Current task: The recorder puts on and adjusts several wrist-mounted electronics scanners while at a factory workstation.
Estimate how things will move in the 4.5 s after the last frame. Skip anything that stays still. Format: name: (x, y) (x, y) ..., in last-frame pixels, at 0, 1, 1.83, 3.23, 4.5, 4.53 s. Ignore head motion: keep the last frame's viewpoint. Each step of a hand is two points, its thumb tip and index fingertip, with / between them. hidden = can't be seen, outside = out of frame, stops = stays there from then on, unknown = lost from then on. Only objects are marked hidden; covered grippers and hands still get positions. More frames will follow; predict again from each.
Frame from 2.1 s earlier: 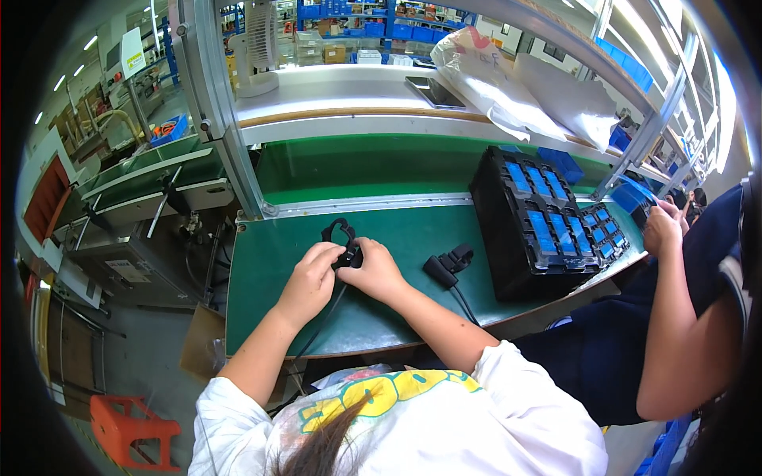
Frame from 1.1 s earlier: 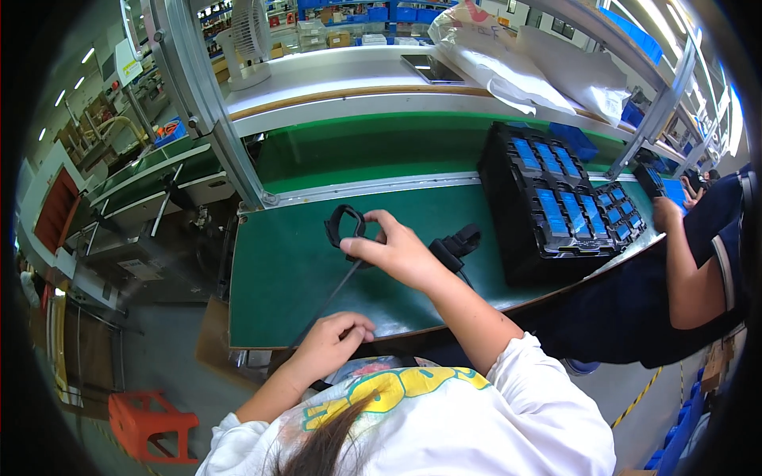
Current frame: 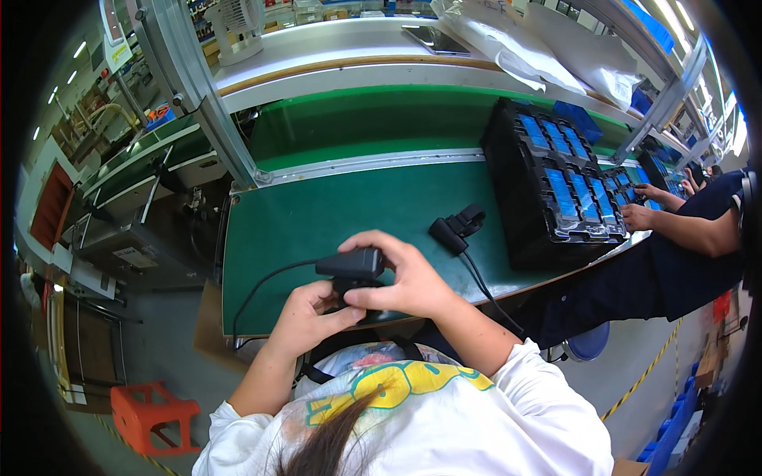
black wrist scanner with strap and cable: (352, 267) (352, 266) (357, 260) (332, 270) (235, 288) (234, 288)
left hand: (358, 312)/(357, 305) (385, 311)/(408, 298) (350, 263)/(342, 218) (359, 223)/(338, 170) (325, 146)/(328, 138) (316, 142)/(319, 135)
right hand: (352, 299)/(347, 248) (367, 269)/(352, 248) (342, 311)/(363, 228) (344, 298)/(352, 296) (315, 345)/(299, 306) (316, 347)/(299, 309)

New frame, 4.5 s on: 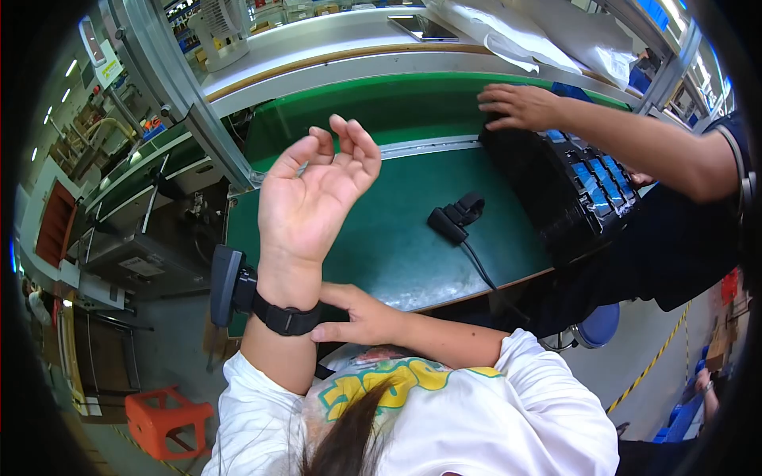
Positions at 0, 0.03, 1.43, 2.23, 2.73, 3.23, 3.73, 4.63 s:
black wrist scanner with strap and cable: (230, 287) (228, 287) (272, 265) (312, 248) (303, 239) (309, 228) (320, 234) (310, 233)
left hand: (309, 140)/(312, 132) (300, 136)/(302, 129) (357, 157)/(361, 161) (365, 186)/(363, 177) (344, 177)/(341, 167) (354, 163)/(352, 165) (334, 165)/(332, 164) (357, 157)/(356, 157)
right hand: (313, 339)/(296, 301) (313, 341)/(295, 304) (333, 302)/(335, 275) (324, 281)/(329, 256) (288, 260)/(324, 207) (307, 254)/(314, 199) (317, 256)/(320, 214) (329, 272)/(329, 240)

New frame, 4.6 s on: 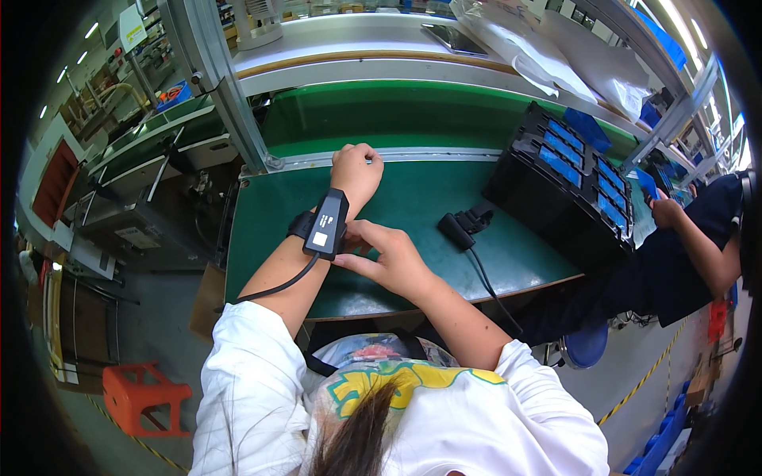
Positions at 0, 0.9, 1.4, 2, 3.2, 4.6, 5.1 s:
black wrist scanner with strap and cable: (326, 225) (287, 213) (320, 235) (339, 230) (333, 266) (321, 293) (327, 289)
left hand: (376, 157)/(374, 158) (336, 134)/(337, 134) (357, 140)/(353, 137) (337, 143)/(333, 146) (297, 142)/(291, 139) (355, 159)/(361, 159) (355, 168)/(363, 164)
right hand: (341, 266)/(344, 235) (361, 243)/(360, 222) (330, 225)/(361, 205) (329, 250)/(343, 227) (323, 288)/(340, 261) (363, 278)/(366, 254) (349, 302)/(351, 281)

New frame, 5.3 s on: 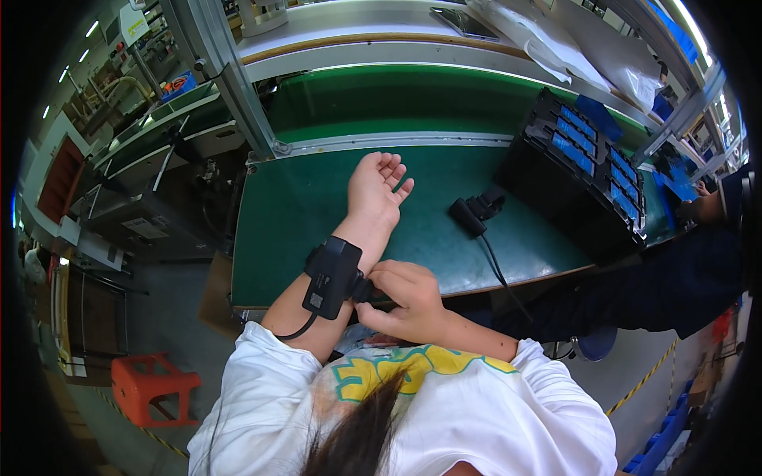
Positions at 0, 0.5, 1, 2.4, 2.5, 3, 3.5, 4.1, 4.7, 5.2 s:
black wrist scanner with strap and cable: (332, 277) (328, 271) (328, 277) (315, 275) (327, 270) (308, 273) (292, 276) (291, 285) (299, 285) (303, 291)
black wrist scanner with strap and cable: (469, 214) (469, 214) (469, 214) (469, 214) (469, 214) (469, 214) (469, 214) (464, 215) (451, 199) (406, 211)
left hand: (379, 155)/(387, 156) (371, 138)/(386, 146) (382, 168)/(387, 171) (339, 145)/(342, 147) (342, 141)/(345, 142) (365, 142)/(370, 142) (375, 168)/(378, 172) (363, 191)/(375, 197) (367, 194)/(386, 198) (395, 214)/(407, 179)
right hand: (365, 305)/(369, 283) (363, 297)/(373, 279) (343, 308)/(324, 267) (325, 296)/(330, 268) (323, 293)/(329, 262) (336, 309)/(347, 293) (375, 300)/(376, 285) (488, 219)/(481, 208) (460, 217)/(453, 202) (424, 228)/(415, 225)

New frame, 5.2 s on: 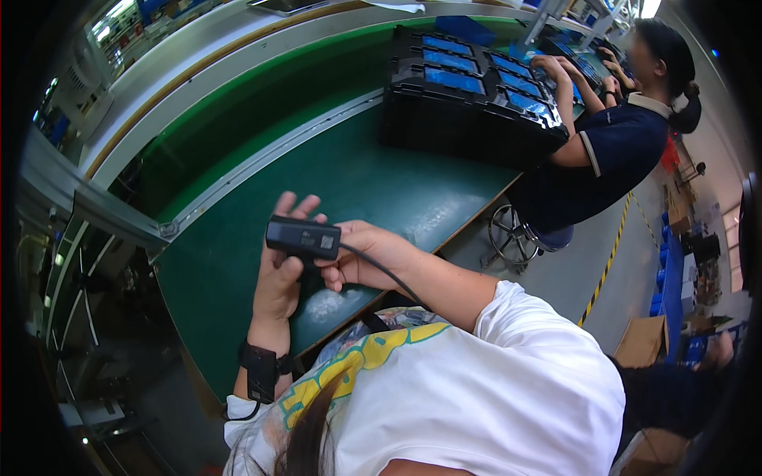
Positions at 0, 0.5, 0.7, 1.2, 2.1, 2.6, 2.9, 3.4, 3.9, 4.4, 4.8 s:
black wrist scanner with strap and cable: (261, 372) (262, 359) (273, 359) (300, 377) (329, 373) (333, 372) (338, 380) (347, 379) (355, 362) (363, 367) (371, 372)
black wrist scanner with strap and cable: (302, 239) (280, 219) (284, 217) (345, 199) (380, 145) (373, 156) (398, 153) (477, 143) (479, 157) (428, 172) (420, 196)
left hand: (292, 255)/(289, 202) (276, 223)/(287, 218) (274, 223)/(294, 213) (315, 204)/(344, 185) (385, 212)/(367, 203) (379, 216)/(374, 213) (392, 220)/(387, 217) (427, 224)/(403, 187) (446, 229)/(430, 197) (452, 218)/(438, 231) (471, 230)/(463, 238)
right hand: (329, 246)/(319, 246) (360, 269)/(349, 260) (333, 293)/(321, 281) (359, 231)/(348, 211) (385, 184)/(358, 156) (364, 207)/(342, 179) (346, 211)/(332, 147) (425, 136)/(417, 97) (491, 111)/(432, 70) (338, 124)/(333, 99) (322, 177)/(306, 165)

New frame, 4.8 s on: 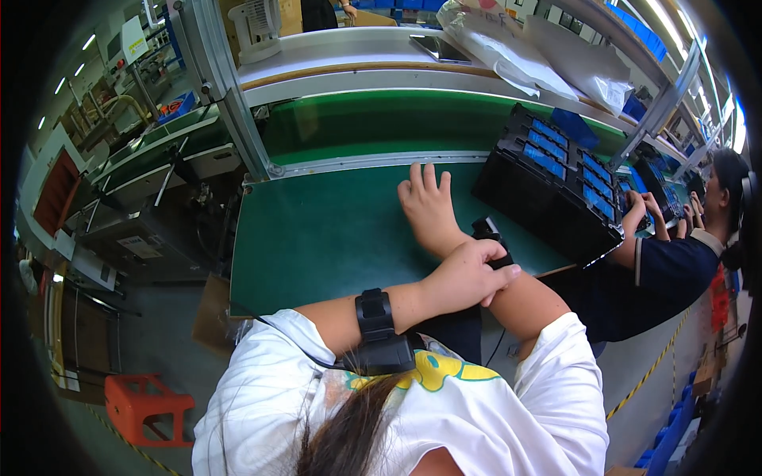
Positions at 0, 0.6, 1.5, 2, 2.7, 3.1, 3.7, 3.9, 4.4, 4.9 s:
black wrist scanner with strap and cable: (385, 352) (349, 367) (343, 343) (315, 290) (363, 342) (361, 342) (377, 336) (377, 334) (377, 336) (387, 362)
black wrist scanner with strap and cable: (491, 236) (495, 273) (493, 257) (480, 284) (492, 275) (499, 282) (489, 224) (489, 228) (480, 240) (476, 275)
left hand: (520, 270)/(510, 277) (491, 297)/(488, 289) (445, 275)/(460, 268) (417, 217)/(440, 258) (485, 299)/(501, 263) (484, 304)/(502, 272) (488, 256)/(491, 209) (489, 261)/(490, 210) (474, 256)/(492, 219) (472, 295)/(500, 277)
right hand: (422, 194)/(415, 178) (510, 152)/(509, 144) (363, 224)/(360, 213) (381, 342)/(383, 336) (411, 264)/(414, 260) (430, 258)/(434, 253) (461, 160)/(469, 154) (451, 163)/(457, 157) (440, 176)/(440, 164) (516, 156)/(505, 155)

